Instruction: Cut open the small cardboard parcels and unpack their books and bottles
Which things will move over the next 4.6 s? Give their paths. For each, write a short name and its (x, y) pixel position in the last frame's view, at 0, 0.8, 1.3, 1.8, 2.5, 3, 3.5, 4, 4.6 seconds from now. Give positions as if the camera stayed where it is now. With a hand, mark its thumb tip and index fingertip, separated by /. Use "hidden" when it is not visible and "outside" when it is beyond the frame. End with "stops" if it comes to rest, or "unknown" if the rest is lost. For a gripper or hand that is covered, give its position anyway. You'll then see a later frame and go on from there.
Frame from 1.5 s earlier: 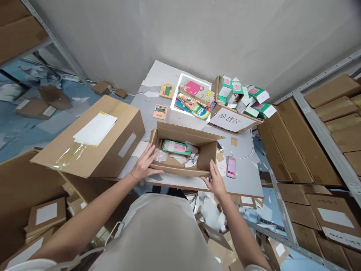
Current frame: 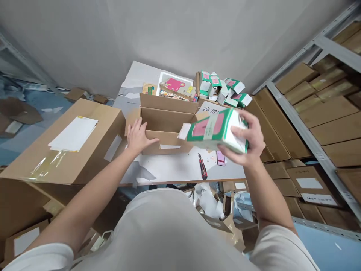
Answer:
green and white bottle box: (214, 129) (177, 166) (175, 164) (181, 162) (177, 164) (177, 170) (172, 173) (172, 171) (185, 169)
cream bottle with steel lid: hidden hidden hidden hidden hidden (177, 168) (173, 170) (183, 169) (200, 137)
left hand: (158, 139)/(147, 123) (178, 175)/(178, 155) (165, 163)/(162, 153) (158, 160)/(164, 161) (174, 167)/(174, 158) (177, 178)/(176, 158) (175, 180)/(174, 163) (175, 180)/(173, 160) (188, 161)/(176, 145)
right hand: (217, 150)/(221, 131) (173, 176)/(172, 164) (186, 175)/(189, 162) (187, 168)/(186, 155) (183, 156)/(180, 154) (178, 179)/(177, 159) (177, 173)/(171, 172) (192, 175)/(188, 165) (228, 131)/(222, 117)

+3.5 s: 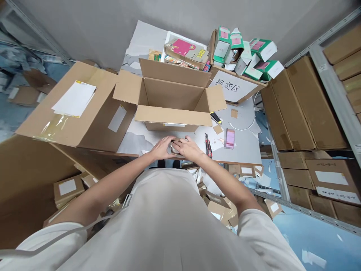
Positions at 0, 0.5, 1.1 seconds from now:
green and white bottle box: (173, 148) (173, 146) (184, 144)
cream bottle with steel lid: (174, 146) (182, 144) (203, 106)
left hand: (176, 156)/(177, 139) (176, 156)/(176, 136) (187, 135)/(176, 117)
right hand: (178, 149)/(172, 148) (192, 151)/(188, 141) (241, 93)/(235, 76)

